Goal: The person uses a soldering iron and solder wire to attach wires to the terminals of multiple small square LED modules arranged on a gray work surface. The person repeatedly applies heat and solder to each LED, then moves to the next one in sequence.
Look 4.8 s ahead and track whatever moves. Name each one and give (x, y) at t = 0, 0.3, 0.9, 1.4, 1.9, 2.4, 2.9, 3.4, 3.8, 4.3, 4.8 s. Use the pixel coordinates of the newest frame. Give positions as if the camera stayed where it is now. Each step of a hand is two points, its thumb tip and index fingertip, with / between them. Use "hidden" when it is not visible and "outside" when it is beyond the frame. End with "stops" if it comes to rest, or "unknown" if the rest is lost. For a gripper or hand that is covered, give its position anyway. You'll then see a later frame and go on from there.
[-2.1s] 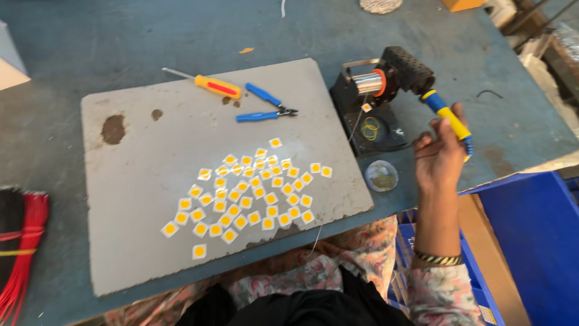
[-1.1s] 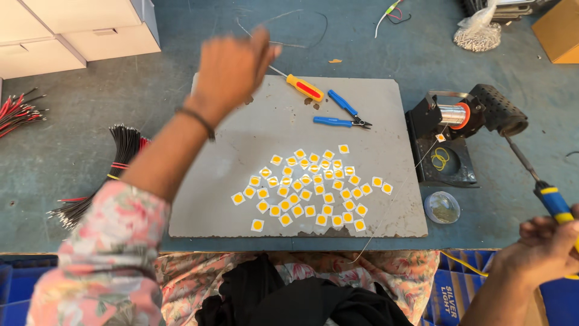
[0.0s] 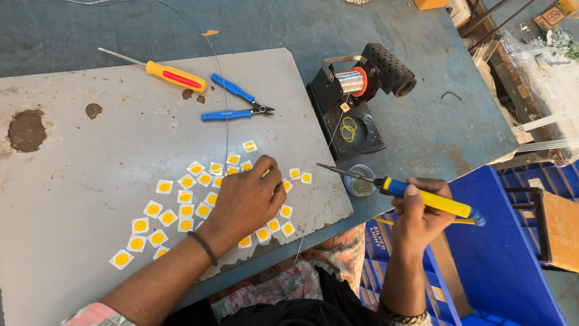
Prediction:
yellow and blue soldering iron: (398, 188) (385, 186) (378, 185) (377, 184) (374, 184) (375, 189) (368, 193) (375, 190) (377, 186) (379, 186) (399, 192)
left hand: (281, 188)/(273, 185) (282, 187)/(274, 185) (284, 186)/(276, 182) (277, 182)/(270, 181) (280, 181)/(273, 180) (268, 186)/(262, 184) (270, 187)/(264, 185) (271, 180)/(264, 180) (277, 189)/(273, 186) (286, 197)/(284, 183) (295, 202)/(296, 188)
right hand: (414, 186)/(414, 185) (396, 182)/(400, 180) (390, 182)/(393, 179) (386, 181)/(391, 178) (383, 181)/(388, 177) (385, 190)/(391, 183) (375, 192)/(382, 186) (383, 189)/(389, 183) (387, 184)/(392, 179) (389, 186)/(394, 181) (413, 194)/(418, 189)

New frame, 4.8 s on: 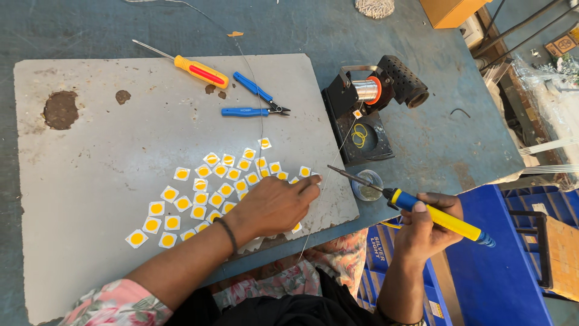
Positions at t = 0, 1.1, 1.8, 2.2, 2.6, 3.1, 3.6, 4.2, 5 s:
yellow and blue soldering iron: (406, 201) (380, 198) (384, 200) (373, 198) (367, 195) (374, 204) (372, 204) (372, 205) (366, 199)
square yellow and white LED module: (316, 178) (304, 175) stops
left hand: (303, 203)/(306, 189) (285, 188)/(280, 184) (284, 183)/(281, 178) (278, 182)/(273, 177) (278, 181)/(273, 178) (280, 191)/(273, 187) (280, 190)/(276, 184) (280, 190)/(274, 185) (273, 184)/(269, 181)
right hand: (420, 204)/(426, 200) (389, 197)/(394, 193) (395, 200)/(400, 195) (382, 198)/(388, 193) (376, 195)/(381, 190) (385, 204)/(390, 199) (382, 203)/(387, 198) (382, 204)/(387, 199) (378, 198)/(382, 192)

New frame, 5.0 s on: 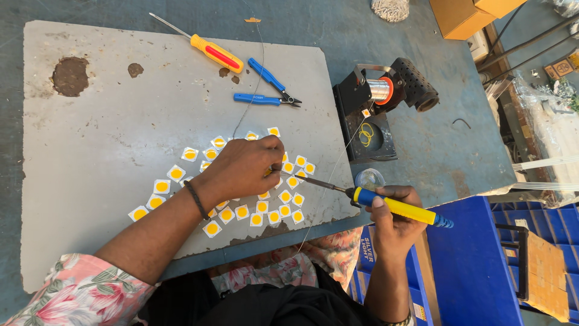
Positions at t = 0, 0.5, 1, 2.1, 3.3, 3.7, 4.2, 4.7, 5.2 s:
yellow and blue soldering iron: (367, 197) (368, 196) (363, 188) (356, 190) (369, 203) (385, 212) (376, 208) (386, 214) (385, 212)
loose length of solder wire: (263, 66) (264, 66) (262, 66) (262, 64) (268, 69) (269, 72) stops
left hand: (276, 175)/(272, 172) (280, 172)/(275, 170) (279, 166)/(274, 165) (264, 169)/(259, 164) (277, 186)/(271, 181) (282, 191)/(277, 187) (282, 191)/(278, 188) (287, 200)/(281, 198) (286, 200)/(279, 198)
right hand: (379, 197)/(384, 192) (378, 196)/(383, 191) (374, 188)/(379, 183) (366, 190)/(371, 184) (380, 205)/(385, 198) (397, 210)/(399, 207) (387, 208)/(391, 203) (399, 214)/(403, 209) (396, 213)/(402, 208)

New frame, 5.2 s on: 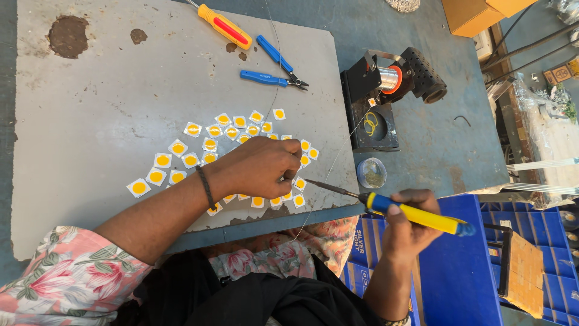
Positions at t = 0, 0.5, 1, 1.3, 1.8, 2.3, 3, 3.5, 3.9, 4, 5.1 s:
yellow and blue soldering iron: (383, 204) (385, 211) (380, 210) (380, 209) (381, 209) (384, 214) (384, 211) (384, 212) (383, 211) (383, 211) (394, 200)
loose length of solder wire: (280, 54) (279, 56) (280, 56) (281, 56) (282, 56) (281, 57) (282, 56) (281, 57) (281, 57) (280, 57) (224, 79)
left hand: (285, 186)/(278, 183) (288, 187)/(283, 185) (286, 187)/(281, 185) (285, 186)/(281, 184) (287, 185)/(283, 183) (288, 189)/(284, 188) (288, 190)/(285, 188) (288, 190)/(286, 188) (288, 189)/(287, 186) (289, 189)/(287, 185) (277, 143)/(270, 137)

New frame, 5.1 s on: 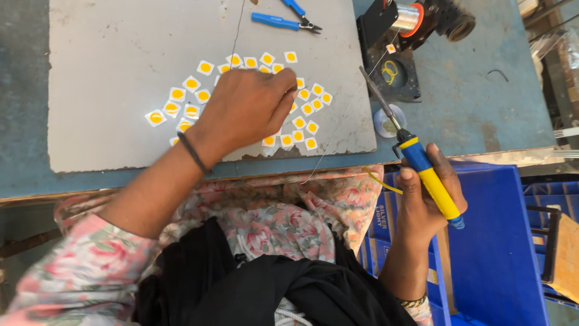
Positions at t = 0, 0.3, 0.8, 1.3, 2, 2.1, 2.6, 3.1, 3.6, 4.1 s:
yellow and blue soldering iron: (415, 156) (432, 160) (382, 122) (423, 174) (396, 158) (395, 157) (402, 158) (387, 150) (384, 150) (403, 159)
loose length of solder wire: (239, 27) (239, 25) (228, 28) (253, 29) (259, 41) (259, 42) (256, 41) (255, 43) (255, 43) (264, 43)
left hand: (291, 95)/(285, 89) (276, 115)/(272, 111) (263, 125)/(259, 117) (291, 170)/(284, 166) (298, 161)/(291, 160) (299, 161)/(292, 160) (296, 157)/(289, 156) (295, 158)/(288, 155) (294, 157)/(288, 152) (300, 162)/(294, 161)
right hand: (405, 168)/(429, 151) (421, 174)/(447, 157) (374, 138)/(396, 117) (440, 176)/(437, 172) (409, 151)/(411, 153) (406, 150)/(411, 152) (413, 149)/(416, 152) (397, 143)/(404, 144) (394, 143)/(401, 143) (413, 150)/(416, 155)

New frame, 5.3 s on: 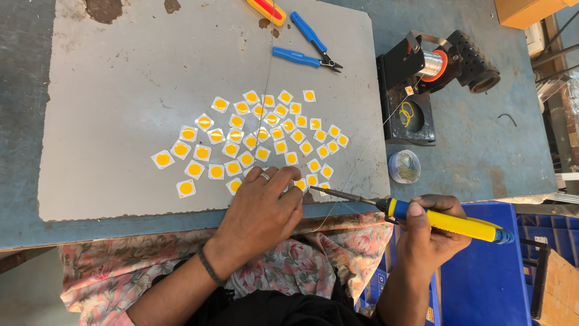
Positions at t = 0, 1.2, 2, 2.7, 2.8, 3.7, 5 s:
yellow and blue soldering iron: (404, 211) (413, 220) (397, 205) (408, 207) (412, 209) (417, 197) (410, 192)
loose length of solder wire: (269, 72) (278, 81) (269, 74) (271, 78) (272, 78) (268, 60) (283, 63)
left hand: (299, 206)/(294, 200) (310, 214)/(305, 205) (286, 200)/(284, 189) (291, 205)/(288, 200) (291, 207)/(292, 200) (290, 180)/(287, 172) (285, 182)/(284, 179)
right hand: (416, 207)/(418, 207) (428, 216)/(431, 218) (411, 201)/(415, 202) (422, 202)/(424, 203) (428, 205)/(430, 205) (433, 195)/(435, 196) (426, 189)/(427, 191)

